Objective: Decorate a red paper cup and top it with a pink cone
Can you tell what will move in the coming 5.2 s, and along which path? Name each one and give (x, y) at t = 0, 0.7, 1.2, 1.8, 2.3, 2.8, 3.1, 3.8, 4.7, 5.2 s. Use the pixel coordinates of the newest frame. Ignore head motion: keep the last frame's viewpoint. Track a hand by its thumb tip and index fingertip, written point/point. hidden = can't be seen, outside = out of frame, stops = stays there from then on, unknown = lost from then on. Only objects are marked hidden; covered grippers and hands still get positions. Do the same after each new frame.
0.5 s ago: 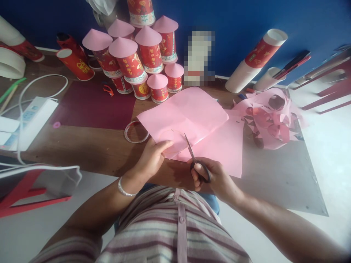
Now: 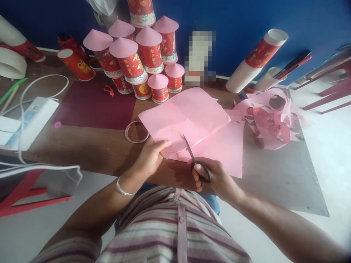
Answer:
pink paper sheet: (185, 121) (186, 121) (186, 123) (185, 123) (184, 123) (185, 124) (185, 124) (186, 127) (189, 130) (190, 131)
left hand: (174, 139)/(174, 131) (169, 141)/(169, 134) (170, 140)/(171, 133) (169, 142)/(173, 134) (169, 142)/(173, 133) (169, 142)/(173, 134) (169, 143)/(172, 134) (168, 145)/(172, 135) stops

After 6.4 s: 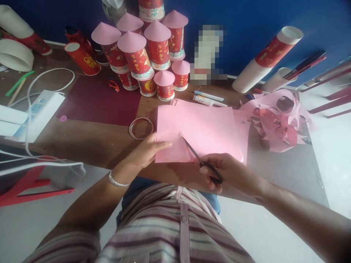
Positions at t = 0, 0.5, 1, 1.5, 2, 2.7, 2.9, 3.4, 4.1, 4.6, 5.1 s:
black-handled scissors: (202, 163) (199, 160) (196, 159) (196, 159) (197, 160) (198, 162) (199, 162) stops
left hand: (176, 144)/(181, 132) (176, 143)/(181, 138) (176, 145)/(180, 138) (175, 145)/(179, 142) (174, 136)/(176, 139) (172, 138)/(173, 141) (172, 138)/(173, 141) (173, 138)/(173, 142) (173, 139)/(170, 145) (173, 139)/(168, 146) (173, 139)/(171, 145)
right hand: (198, 169)/(205, 176) (196, 165)/(205, 177) (194, 160)/(197, 174) (194, 161)/(199, 176) (195, 162)/(199, 176) (197, 166)/(195, 173) (197, 166)/(196, 175) (198, 167)/(200, 176) (199, 167)/(207, 177) (199, 165)/(207, 178) (200, 169)/(206, 178)

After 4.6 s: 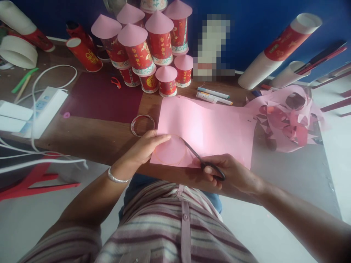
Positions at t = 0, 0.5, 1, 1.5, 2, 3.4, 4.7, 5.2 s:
left hand: (175, 137)/(169, 144) (174, 137)/(172, 143) (174, 137)/(174, 142) (175, 138)/(172, 144) (174, 138)/(171, 144) (176, 141)/(157, 147) unknown
right hand: (201, 164)/(209, 178) (202, 168)/(208, 178) (202, 167)/(208, 177) (203, 169)/(205, 178) (200, 166)/(204, 177) (200, 168)/(197, 174) (200, 167)/(191, 160) (201, 166)/(191, 160)

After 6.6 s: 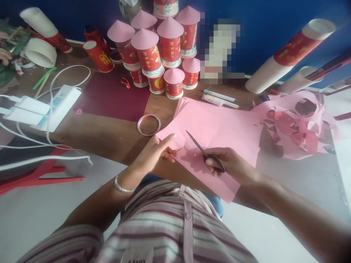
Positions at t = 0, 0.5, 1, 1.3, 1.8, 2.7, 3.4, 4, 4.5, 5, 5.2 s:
black-handled scissors: (205, 154) (215, 155) (213, 150) (211, 148) (208, 144) stops
left hand: (176, 135)/(177, 145) (180, 132)/(176, 132) (183, 123)/(177, 127) (182, 123)/(178, 126) (184, 126)/(178, 128) (179, 124)/(173, 135) (179, 125)/(175, 134) (178, 126)/(173, 129) (178, 126)/(173, 132) (178, 127)/(171, 134) (178, 127)/(171, 135)
right hand: (203, 160)/(199, 161) (213, 160)/(203, 156) (211, 156)/(201, 149) (211, 154)/(200, 149) (207, 150)/(197, 144) (205, 150)/(197, 143) (206, 150)/(198, 144) stops

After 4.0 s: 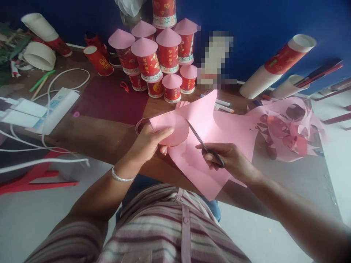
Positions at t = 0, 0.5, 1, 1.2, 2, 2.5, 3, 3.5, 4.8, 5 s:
right hand: (202, 155)/(195, 148) (202, 155)/(195, 148) (203, 155)/(195, 149) (203, 155)/(195, 149) (202, 156)/(194, 148) (202, 157)/(195, 149) (203, 155)/(195, 145) (201, 150)/(193, 141) stops

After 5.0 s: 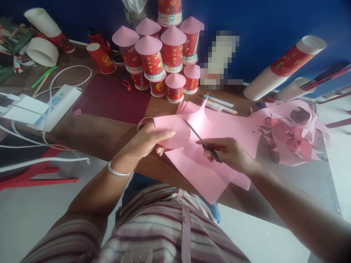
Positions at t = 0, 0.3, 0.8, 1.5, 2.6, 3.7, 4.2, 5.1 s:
left hand: (179, 134)/(171, 138) (179, 134)/(170, 139) (180, 134)/(171, 138) (178, 134)/(179, 129) (178, 126)/(180, 127) (180, 129)/(183, 126) (181, 131)/(181, 133) (178, 125)/(178, 130)

